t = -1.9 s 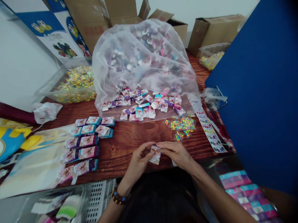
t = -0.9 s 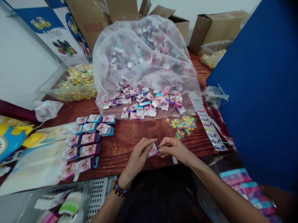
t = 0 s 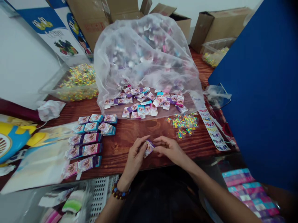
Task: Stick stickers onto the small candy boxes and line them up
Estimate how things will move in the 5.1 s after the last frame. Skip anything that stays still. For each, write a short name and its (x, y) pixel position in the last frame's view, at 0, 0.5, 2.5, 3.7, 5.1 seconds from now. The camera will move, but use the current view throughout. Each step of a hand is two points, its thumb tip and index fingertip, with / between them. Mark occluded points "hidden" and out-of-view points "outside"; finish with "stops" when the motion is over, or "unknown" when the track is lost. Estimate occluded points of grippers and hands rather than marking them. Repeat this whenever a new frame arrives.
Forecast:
small purple candy box: (149, 149) (146, 149) (111, 140) stops
colorful sticker strip: (213, 130) (213, 130) (225, 126) (161, 146) (163, 143)
left hand: (147, 144)/(150, 137) (143, 149)/(143, 139) (148, 145)/(149, 135) (160, 138)/(162, 137) (163, 143)/(159, 143)
right hand: (155, 147)/(153, 144) (148, 146)/(146, 146) (225, 118)/(226, 121) (168, 153)/(163, 150) (184, 137)/(184, 139)

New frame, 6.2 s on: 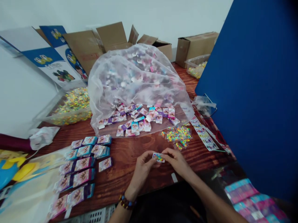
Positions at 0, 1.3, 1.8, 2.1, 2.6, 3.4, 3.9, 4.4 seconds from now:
small pink candy box: hidden (154, 126) (156, 143) (155, 152) (154, 152) (156, 154) (155, 157) (158, 164)
colorful sticker strip: (157, 157) (164, 153) (163, 140) (162, 151) (158, 153) hidden hidden hidden
small packet of colorful beads: (160, 159) (165, 154) (165, 142) (163, 152) (159, 154) hidden hidden hidden
left hand: (157, 157)/(156, 155) (151, 128)/(156, 122) (153, 149)/(154, 140) (152, 157)/(155, 147) (152, 157)/(155, 148) (156, 157)/(157, 150) (154, 160)/(152, 150) (156, 164)/(155, 156)
right hand: (162, 156)/(162, 158) (169, 153)/(168, 157) (167, 140)/(168, 145) (163, 149)/(164, 151) (158, 151)/(156, 151) (158, 151)/(154, 150) (159, 155)/(158, 149) (159, 156)/(157, 158)

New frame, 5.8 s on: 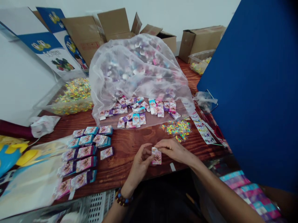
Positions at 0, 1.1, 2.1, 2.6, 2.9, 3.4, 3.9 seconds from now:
small pink candy box: (156, 156) (155, 158) (153, 158) (152, 159) (151, 159) (150, 159) (148, 158)
left hand: (156, 156)/(153, 147) (151, 156)/(155, 147) (150, 155)/(152, 146) (150, 153)/(154, 149) (149, 151)/(153, 147) (147, 151)/(151, 146) (147, 155)/(149, 147)
right hand: (160, 149)/(154, 151) (160, 152)/(158, 153) (157, 151)/(157, 154) (158, 157)/(157, 157) (155, 162)/(158, 162) (153, 159)/(156, 160) (152, 155)/(150, 157)

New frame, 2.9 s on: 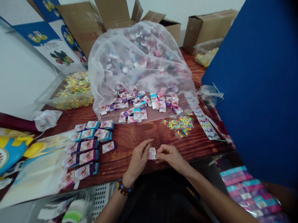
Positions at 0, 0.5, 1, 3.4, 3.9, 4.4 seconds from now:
small pink candy box: (152, 154) (151, 153) (149, 152) (108, 146) stops
colorful sticker strip: (204, 121) (204, 121) (204, 121) (205, 124) (216, 109) (164, 135)
right hand: (155, 156)/(159, 156) (154, 154)/(157, 154) (152, 150)/(151, 151) (197, 111)/(193, 107) (223, 102)/(220, 106) (176, 123)/(173, 125)

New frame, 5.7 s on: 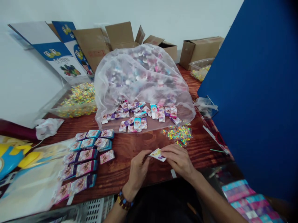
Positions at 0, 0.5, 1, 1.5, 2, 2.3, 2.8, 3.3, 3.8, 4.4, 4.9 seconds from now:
colorful sticker strip: (158, 155) (161, 158) (162, 159) (162, 158) (157, 159) (157, 161) (157, 157) (168, 153) (167, 151) (173, 144) (170, 150)
small packet of colorful beads: (182, 142) (182, 142) (182, 142) (182, 142) (182, 142) (182, 142) (182, 142) (180, 142) (168, 152) (174, 144) (170, 150)
left hand: (150, 157)/(153, 152) (153, 162)/(158, 154) (155, 162)/(159, 153) (155, 157)/(159, 154) (153, 159)/(155, 158) (154, 158)/(155, 156) (156, 156)/(156, 152) (167, 151)/(166, 151) (167, 147)/(167, 149) (166, 135)/(167, 133) (163, 120)/(162, 112)
right hand: (166, 156)/(160, 157) (169, 162)/(162, 160) (169, 163)/(162, 161) (169, 161)/(163, 159) (162, 154)/(160, 155) (158, 161)/(158, 160) (158, 158)/(158, 159) (178, 146)/(177, 146) (172, 151)/(172, 152) (175, 145)/(173, 148) (173, 152)/(172, 151)

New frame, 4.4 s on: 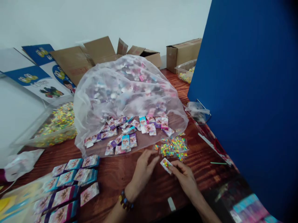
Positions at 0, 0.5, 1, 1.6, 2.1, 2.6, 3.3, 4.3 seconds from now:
colorful sticker strip: (166, 165) (164, 172) (164, 171) (165, 171) (164, 171) (150, 182) (148, 188) hidden
small packet of colorful beads: (167, 166) (162, 173) (162, 173) (162, 172) (161, 175) (145, 188) (141, 195) hidden
small pink candy box: hidden (150, 129) (142, 149) (147, 142) stops
left hand: (156, 156)/(157, 153) (152, 136)/(150, 126) (142, 145)/(140, 141) (129, 132)/(130, 127) (132, 195)/(127, 185) (137, 198)/(136, 184) (137, 200)/(138, 185) (139, 195)/(141, 182)
right hand: (168, 167)/(167, 171) (168, 175)/(167, 172) (166, 172)/(166, 175) (167, 174)/(167, 172) (167, 174)/(166, 171) (151, 182)/(151, 185) (150, 188)/(150, 191) (146, 186)/(146, 187)

